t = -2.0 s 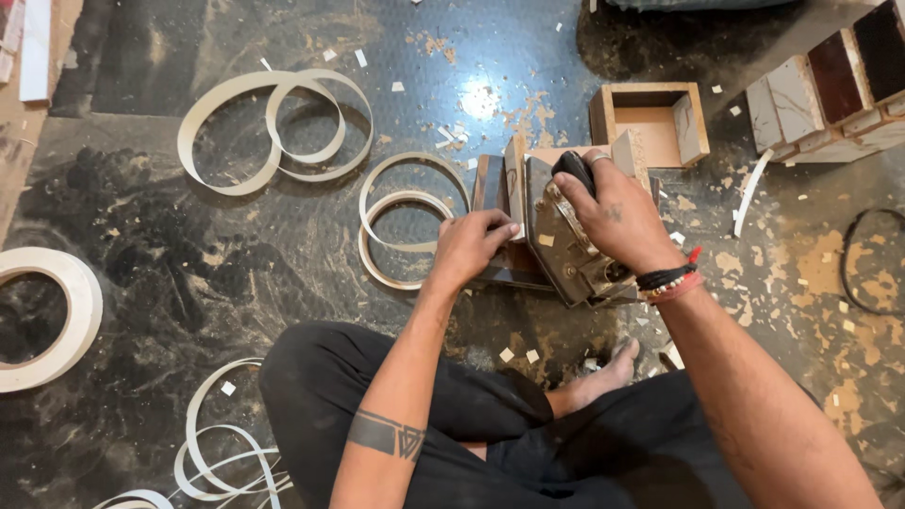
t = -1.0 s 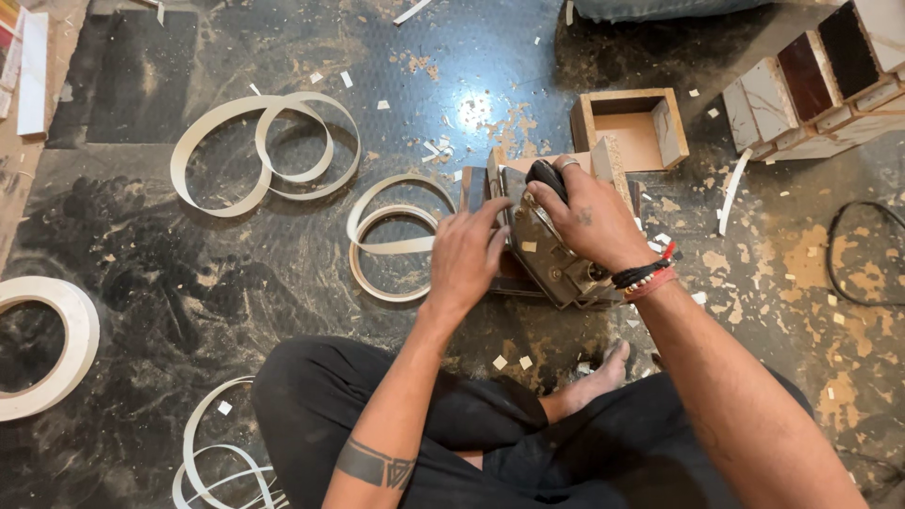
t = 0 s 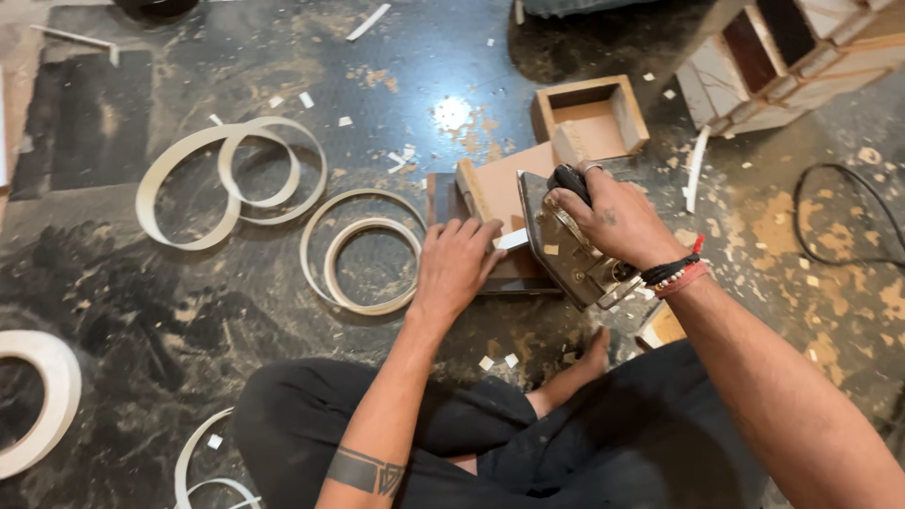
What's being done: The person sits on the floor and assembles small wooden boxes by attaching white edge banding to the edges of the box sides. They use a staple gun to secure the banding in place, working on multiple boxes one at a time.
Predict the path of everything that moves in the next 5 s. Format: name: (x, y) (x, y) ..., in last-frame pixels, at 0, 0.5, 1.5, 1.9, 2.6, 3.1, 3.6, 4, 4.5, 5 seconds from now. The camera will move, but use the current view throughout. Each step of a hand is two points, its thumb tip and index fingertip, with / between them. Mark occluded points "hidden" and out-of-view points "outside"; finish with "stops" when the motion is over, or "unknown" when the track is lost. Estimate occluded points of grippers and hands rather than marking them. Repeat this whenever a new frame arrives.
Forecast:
metal clothes iron with black handle: (577, 238) (641, 255) (691, 292) stops
three-sided wooden box with white edging: (509, 187) (527, 191) (521, 188) (512, 187) (497, 180) (515, 187) (515, 189) (522, 177) (522, 190) (510, 188)
left hand: (499, 251)/(496, 225) (513, 254)/(500, 227) (501, 246)/(506, 226) (501, 248)/(506, 223) (507, 249)/(496, 204) (530, 265)/(522, 200) (500, 258)/(495, 200) (482, 255)/(492, 203) (501, 258)/(497, 207) (465, 244)/(487, 225)
right hand: (555, 194)/(575, 181) (620, 217)/(632, 206) (645, 244)/(663, 217) (535, 167)/(545, 143) (493, 188)/(503, 141) (554, 203)/(560, 158) (554, 206)/(553, 162) (497, 226)/(492, 181) (586, 187)/(601, 162) (607, 185)/(615, 171)

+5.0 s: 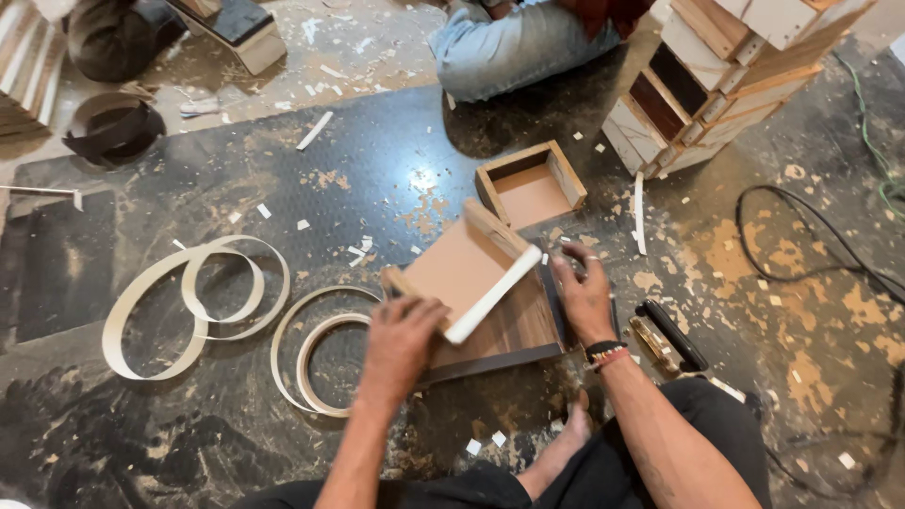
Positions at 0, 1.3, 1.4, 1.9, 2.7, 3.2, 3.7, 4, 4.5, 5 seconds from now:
three-sided wooden box with white edging: (461, 271) (461, 274) (463, 276) (463, 272) (466, 259) (469, 267) (467, 263) (465, 259) (464, 262) (464, 252)
coil of white edge banding: (328, 353) (328, 359) (327, 375) (330, 364) (326, 338) (341, 337) (341, 334) (340, 337) stops
left hand: (431, 330)/(448, 308) (377, 300)/(384, 287) (368, 301)/(370, 287) (355, 331)/(345, 311) (418, 314)/(423, 300) (473, 336)/(474, 315) (465, 325)/(459, 304) (461, 315)/(457, 297) (458, 327)/(457, 306) (482, 318)/(484, 297)
right hand: (553, 252)/(559, 236) (489, 329)/(491, 312) (490, 328)/(491, 312) (492, 322)/(491, 307) (503, 314)/(501, 290) (521, 327)/(521, 305) (520, 309)/(519, 292) (520, 301)/(519, 289) (513, 310)/(506, 294) (513, 300)/(506, 285)

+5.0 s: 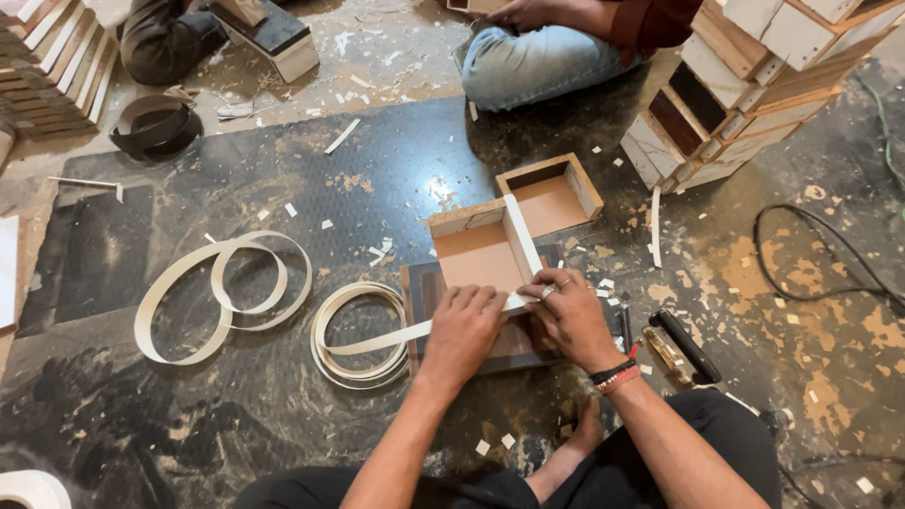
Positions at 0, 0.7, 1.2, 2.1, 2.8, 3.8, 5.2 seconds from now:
metal clothes iron with black handle: (670, 351) (669, 355) (668, 356) (571, 294) (495, 314) (493, 318) (550, 305)
three-sided wooden box with white edging: (484, 254) (489, 261) (487, 261) (479, 262) (466, 243) (466, 243) (475, 267)
left hand: (498, 320)/(501, 299) (503, 318)/(506, 309) (503, 317)/(507, 308) (505, 319)/(508, 308) (458, 325)/(452, 318) (452, 314)/(451, 306) (469, 325)/(463, 314)
right hand: (529, 304)/(523, 289) (674, 319)/(683, 313) (657, 318)/(670, 321) (558, 247)/(577, 240) (480, 268)/(505, 261) (477, 266)/(501, 257) (539, 258)/(570, 256)

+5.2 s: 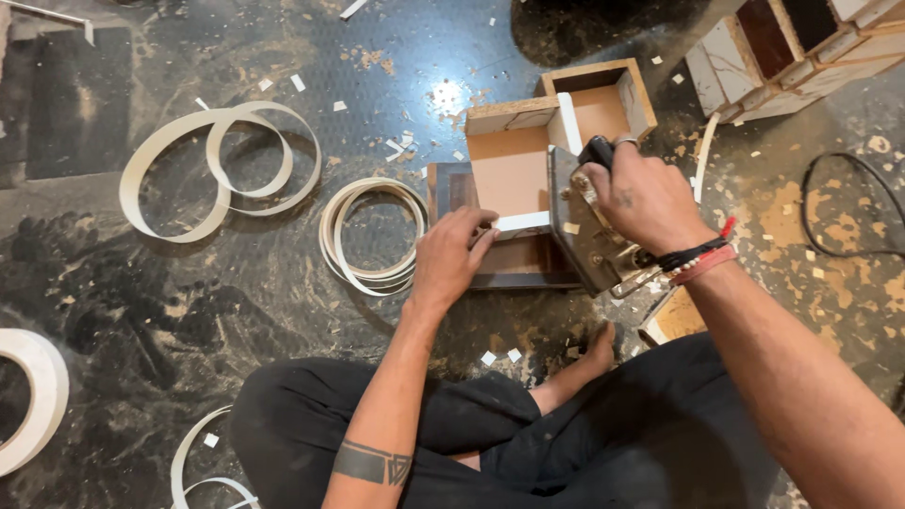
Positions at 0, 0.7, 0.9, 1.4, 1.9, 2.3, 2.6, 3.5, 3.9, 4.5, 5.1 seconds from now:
metal clothes iron with black handle: (597, 219) (511, 230) (547, 228) (684, 268) (680, 295) (701, 299) stops
three-sided wooden box with white edging: (516, 167) (519, 142) (519, 142) (532, 167) (532, 168) (527, 150) (521, 147) (522, 161) (523, 169) (526, 166) (528, 161)
left hand: (497, 232)/(492, 220) (430, 201)/(437, 189) (465, 216)/(466, 199) (490, 234)/(490, 219) (500, 232)/(498, 217) (478, 227)/(481, 222) (460, 227)/(458, 224) (482, 226)/(486, 222) (491, 222)/(491, 220) (495, 227)/(492, 217) (537, 251)/(550, 194)
right hand: (589, 166)/(621, 169) (492, 183)/(519, 177) (527, 181)/(551, 178) (659, 229)/(676, 228) (662, 268)/(687, 282) (514, 204)/(498, 185) (471, 201)/(489, 163) (502, 224)/(508, 171) (546, 208)/(554, 164) (564, 206)/(583, 157) (575, 204)/(580, 181)

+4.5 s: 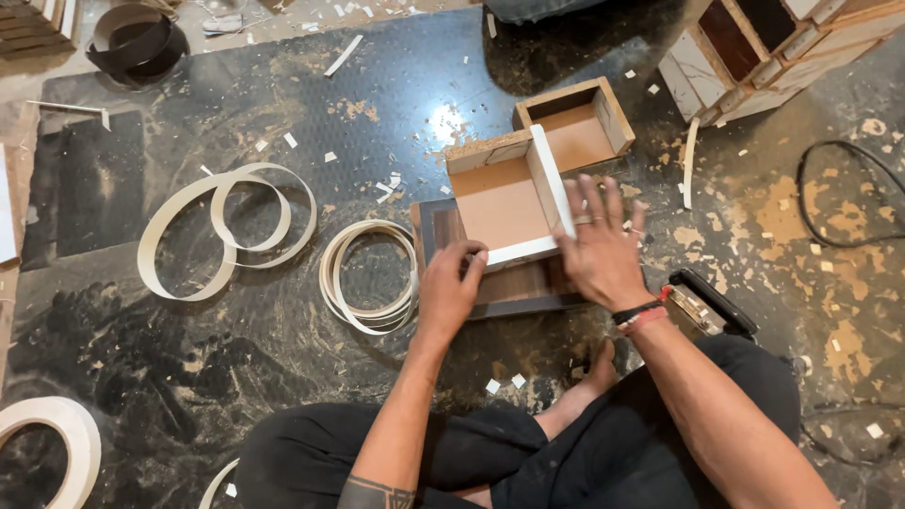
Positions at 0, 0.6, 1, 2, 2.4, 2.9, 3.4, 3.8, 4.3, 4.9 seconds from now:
three-sided wooden box with white edging: (506, 198) (509, 192) (508, 199) (538, 271) (530, 220) (520, 204) (526, 210) stops
left hand: (484, 259)/(481, 249) (529, 277)/(533, 222) (501, 275)/(502, 234) (491, 331)/(501, 293) (492, 292)/(488, 249) (415, 287)/(409, 280) (510, 297)/(498, 275) (496, 278)/(497, 258) (523, 276)/(534, 253) (521, 273)/(537, 255)
right hand: (549, 232)/(562, 183) (560, 229)/(565, 204) (569, 234)/(561, 211) (535, 217)/(539, 176) (529, 268)/(534, 257) (517, 236)/(524, 239) (520, 304)/(519, 280) (588, 257)/(593, 238) (588, 257)/(591, 240) (679, 276)/(698, 281)

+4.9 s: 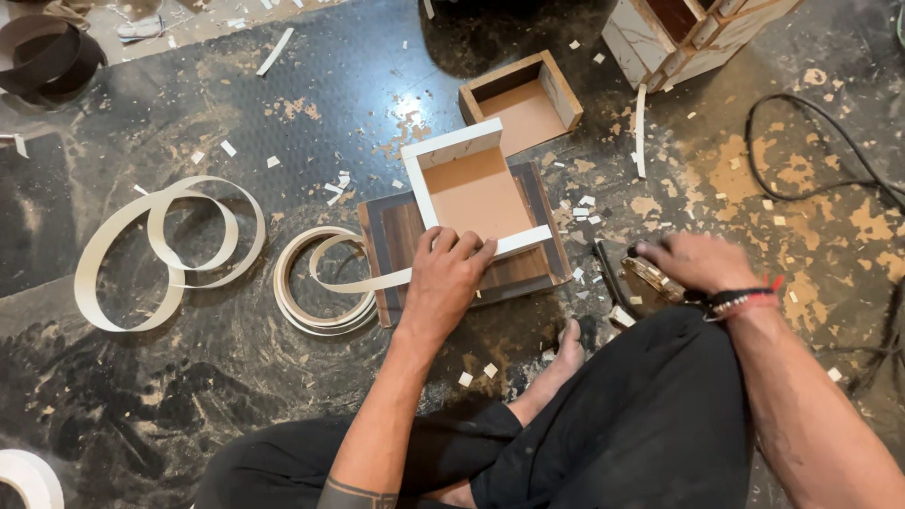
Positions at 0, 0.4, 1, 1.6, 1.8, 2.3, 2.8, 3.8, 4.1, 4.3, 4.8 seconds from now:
metal clothes iron with black handle: (651, 280) (652, 240) (558, 237) (490, 257) (486, 257) stops
three-sided wooden box with white edging: (474, 191) (473, 191) (465, 190) (456, 171) stops
coil of white edge banding: (327, 281) (325, 282) (318, 286) (314, 287) (314, 287) (317, 286) (314, 289) (312, 292) stops
left hand: (476, 263)/(491, 243) (474, 261)/(489, 240) (476, 261)/(494, 242) (436, 259)/(432, 260) (437, 259)/(437, 259) (441, 257)/(438, 259) (440, 254)/(439, 255) (430, 283)/(440, 261) (416, 290)/(426, 269) (372, 298)/(367, 266) outside
right hand: (637, 247)/(658, 249) (656, 204)/(670, 199) (543, 182)/(568, 168) (469, 201)/(499, 192) (463, 199)/(496, 192) (457, 200)/(484, 185) (459, 199)/(488, 183) (455, 201)/(486, 193) (454, 203)/(486, 197) (451, 205)/(479, 193) (459, 210)/(488, 203)

